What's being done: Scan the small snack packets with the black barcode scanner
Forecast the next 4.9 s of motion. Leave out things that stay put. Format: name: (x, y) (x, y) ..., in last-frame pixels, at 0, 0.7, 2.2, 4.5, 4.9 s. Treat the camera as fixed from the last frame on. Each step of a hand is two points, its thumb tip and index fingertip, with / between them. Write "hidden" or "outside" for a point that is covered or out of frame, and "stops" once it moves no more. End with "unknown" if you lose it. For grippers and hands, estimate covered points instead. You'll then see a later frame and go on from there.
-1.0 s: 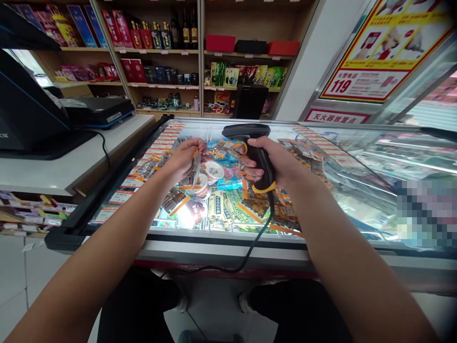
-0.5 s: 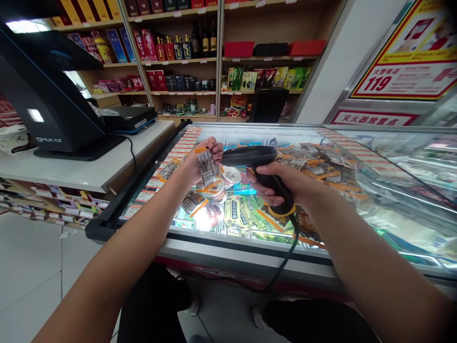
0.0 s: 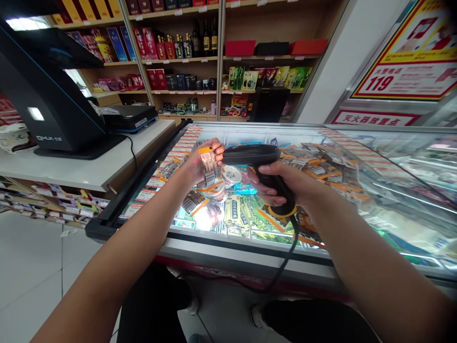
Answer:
black barcode scanner: (268, 172) (283, 154) (277, 172) (276, 177) (276, 177)
orange-edged snack packet: (208, 166) (209, 182) stops
orange-edged snack packet: hidden hidden (268, 229) (229, 182) (230, 179)
left hand: (221, 146)/(215, 151) (198, 149)/(201, 147) (230, 148)/(228, 154) (228, 166)/(223, 164) (228, 168)/(216, 161)
right hand: (257, 170)/(259, 182) (277, 142)/(275, 150) (263, 168)/(271, 180) (263, 173)/(265, 185) (267, 172)/(266, 184)

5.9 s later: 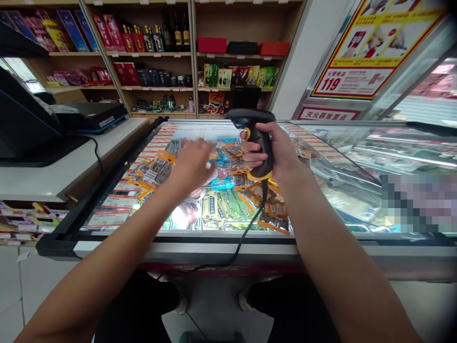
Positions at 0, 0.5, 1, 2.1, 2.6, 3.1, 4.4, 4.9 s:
black barcode scanner: (258, 139) (273, 125) (236, 157) (251, 143) (250, 146) (240, 156) (254, 142) (248, 148)
orange-edged snack packet: hidden hidden (186, 139) (177, 155) hidden hidden hidden hidden
orange-edged snack packet: hidden hidden hidden hidden (217, 147) (196, 134) hidden hidden
orange-edged snack packet: hidden hidden hidden hidden hidden hidden (232, 162) (206, 137)
left hand: (213, 162)/(214, 157) (244, 194)/(242, 186) (191, 136)/(191, 134) (179, 160)/(172, 155) (216, 151)/(209, 145) (201, 140)/(197, 136) (240, 165)/(231, 166) (207, 144)/(206, 138)
right hand: (255, 122)/(250, 133) (278, 109)/(263, 120) (224, 150)/(227, 158) (243, 133)/(246, 139) (241, 136)/(245, 142) (228, 149)/(235, 157) (245, 128)/(247, 138) (237, 139)/(242, 146)

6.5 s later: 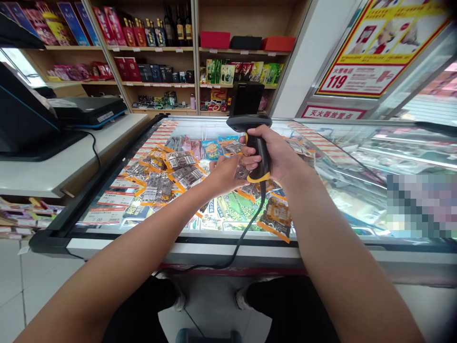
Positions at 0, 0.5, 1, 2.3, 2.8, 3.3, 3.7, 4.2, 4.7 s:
black barcode scanner: (255, 142) (248, 150) (242, 154) (255, 142) (253, 144) (240, 156) (251, 147) (263, 137) (261, 138)
orange-edged snack packet: (241, 170) (200, 132) (192, 129) (175, 155) (175, 155) hidden hidden hidden hidden
orange-edged snack packet: hidden (233, 178) (233, 178) (232, 177) (218, 147) (193, 134) (187, 148) (181, 154) (181, 154)
orange-edged snack packet: hidden hidden hidden hidden hidden hidden hidden (257, 187) (226, 139)
left hand: (248, 182)/(245, 161) (201, 130)/(193, 118) (197, 127)/(186, 114) (234, 169)/(227, 157) (214, 147)/(207, 124) (197, 128)/(184, 113) (187, 140)/(188, 132) (264, 195)/(260, 170) (216, 134)/(228, 137)
right hand: (244, 129)/(247, 138) (235, 144)/(241, 151) (227, 150)/(236, 157) (243, 129)/(248, 138) (241, 134)/(247, 142) (226, 152)/(236, 158) (238, 140)/(244, 145) (254, 122)/(254, 131) (256, 126)/(251, 140)

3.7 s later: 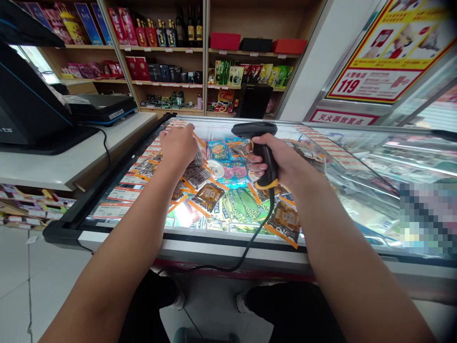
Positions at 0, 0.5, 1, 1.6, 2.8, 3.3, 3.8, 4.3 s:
black barcode scanner: (262, 150) (275, 139) (275, 141) (256, 156) (296, 124) (291, 127) (263, 151) (255, 157)
orange-edged snack packet: hidden (264, 190) (236, 140) (206, 131) hidden hidden hidden hidden
left hand: (196, 140)/(197, 132) (273, 198)/(269, 173) (227, 135)/(238, 139) (203, 123)/(209, 122) (299, 248)/(301, 226) (265, 187)/(273, 178) (211, 121)/(214, 118) (200, 122)/(203, 113)
right hand: (250, 142)/(255, 147) (268, 124)/(267, 134) (270, 128)/(264, 142) (243, 147)/(248, 156) (308, 103)/(286, 124) (299, 101)/(283, 127) (251, 143)/(254, 153) (243, 149)/(247, 160)

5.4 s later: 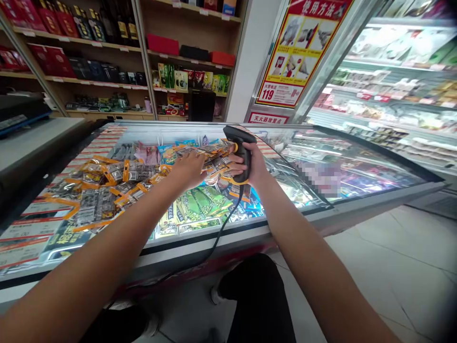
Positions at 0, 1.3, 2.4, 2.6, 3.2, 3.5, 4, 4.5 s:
black barcode scanner: (242, 151) (231, 164) (234, 157) (232, 159) (231, 161) (231, 161) (228, 164) (226, 169)
orange-edged snack packet: (210, 164) (191, 146) hidden hidden hidden hidden hidden hidden
left hand: (206, 171)/(205, 159) (179, 136)/(181, 136) (200, 188)/(195, 174) (182, 195)/(184, 183) (146, 193)/(157, 183) (181, 173)/(178, 159) (181, 152)/(176, 145) (183, 151)/(181, 146)
right hand: (242, 144)/(235, 150) (227, 159)/(225, 166) (230, 152)/(228, 157) (228, 153)/(226, 158) (226, 154)/(225, 161) (226, 154)/(224, 161) (221, 158)/(221, 165) (218, 166)/(221, 173)

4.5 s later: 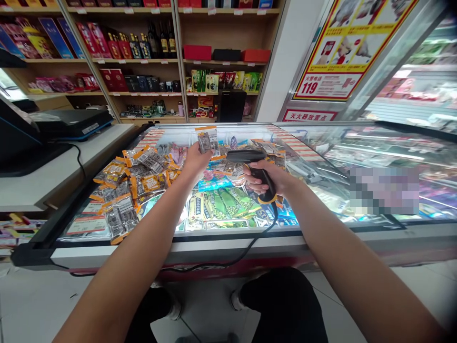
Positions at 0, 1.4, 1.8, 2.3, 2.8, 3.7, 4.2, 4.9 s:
black barcode scanner: (257, 171) (257, 168) (252, 172) (256, 171) (261, 163) (259, 167) (260, 164) (262, 160)
orange-edged snack packet: hidden (211, 162) (211, 160) (204, 148) hidden hidden hidden hidden
left hand: (213, 151)/(211, 147) (210, 162)/(208, 165) (208, 164)/(203, 157) (207, 150)/(203, 153) (194, 160)/(192, 152) (227, 165)/(224, 159) unknown
right hand: (248, 166)/(251, 174) (250, 162)/(251, 169) (243, 167)/(246, 175) (247, 167)/(250, 175) (256, 158)/(254, 166) (254, 161)/(254, 171) (257, 159)/(255, 167) (258, 154)/(254, 161)

